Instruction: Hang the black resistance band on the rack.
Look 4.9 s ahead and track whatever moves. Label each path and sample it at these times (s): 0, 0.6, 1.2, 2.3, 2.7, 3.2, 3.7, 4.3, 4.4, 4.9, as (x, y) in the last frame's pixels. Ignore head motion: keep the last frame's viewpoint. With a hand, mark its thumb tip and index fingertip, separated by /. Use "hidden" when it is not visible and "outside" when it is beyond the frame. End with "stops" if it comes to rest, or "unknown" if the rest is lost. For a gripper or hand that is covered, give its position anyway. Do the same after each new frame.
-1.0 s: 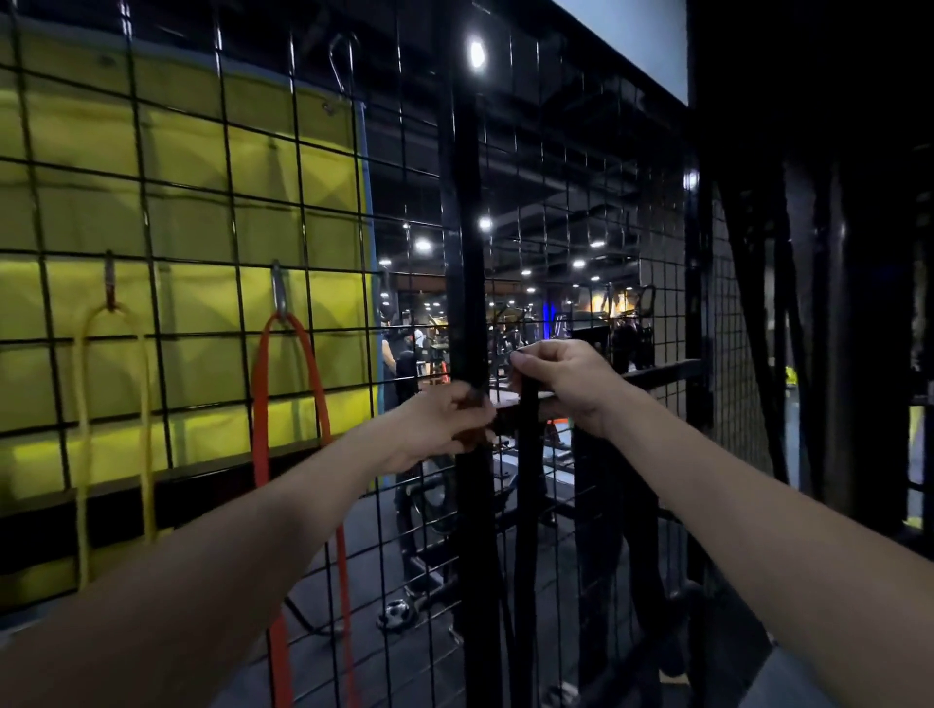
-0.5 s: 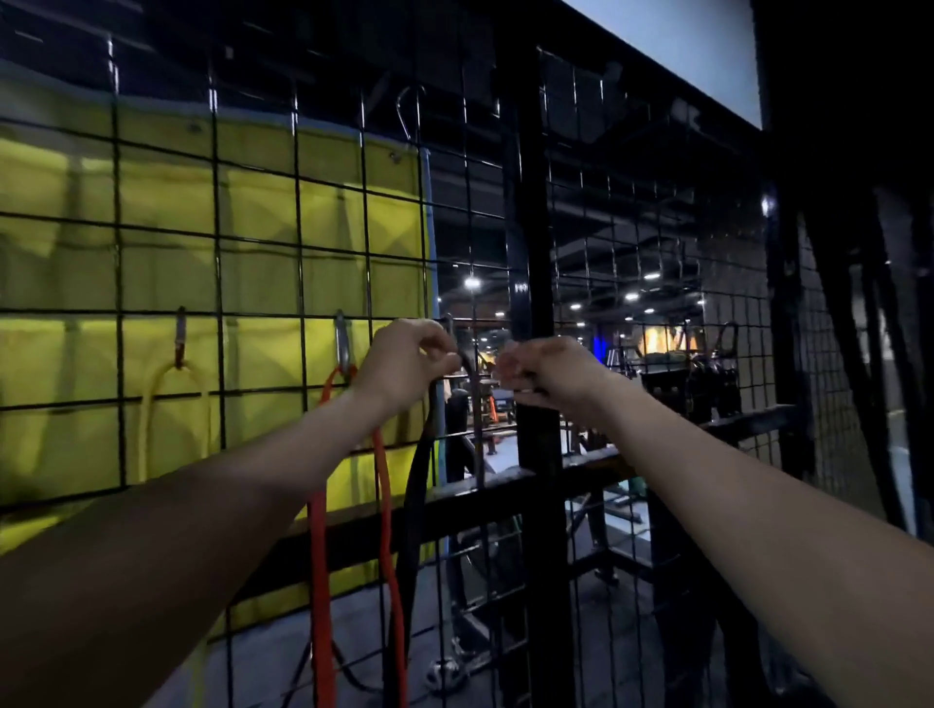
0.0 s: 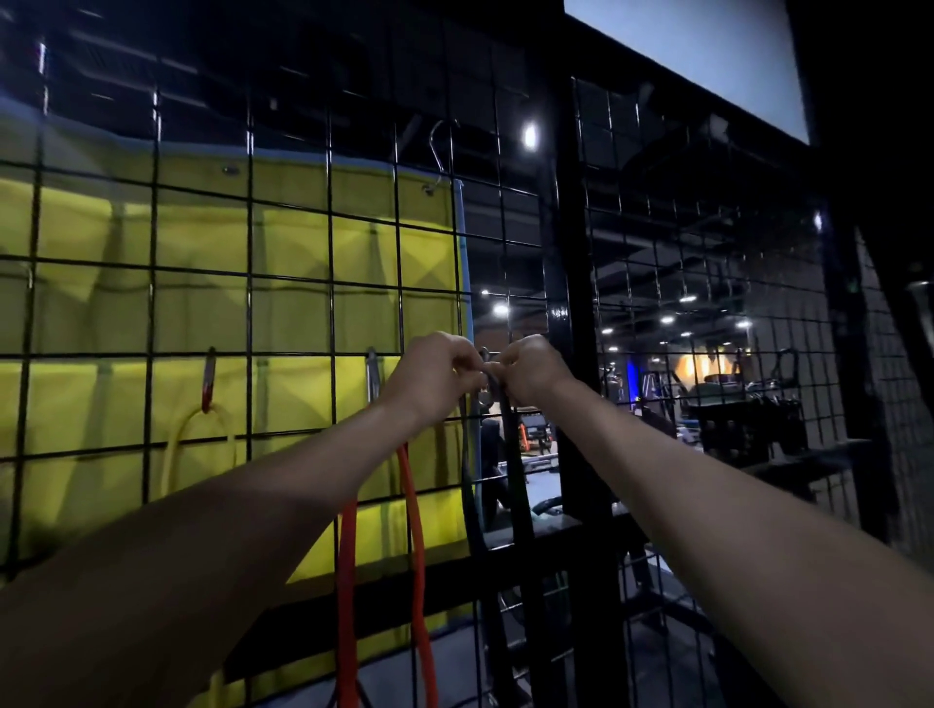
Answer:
black resistance band: (521, 518) (500, 518) (504, 521) (519, 514) (523, 516) (523, 522) (542, 543) (544, 569) stops
left hand: (487, 375)/(488, 371) (467, 373)/(470, 366) (482, 371)/(482, 362) (498, 363)/(489, 368) (498, 360)/(489, 359) (493, 356)/(488, 358) (491, 384)/(494, 392) (458, 385)/(472, 350) (452, 392)/(470, 347) (438, 391)/(456, 342)
right hand: (481, 368)/(484, 381) (468, 364)/(484, 365) (470, 364)/(480, 374) (484, 367)/(493, 380) (487, 360)/(492, 376) (477, 358)/(492, 372) (480, 357)/(498, 379) (480, 390)/(486, 391) (487, 387)/(490, 391) (499, 385)/(503, 385)

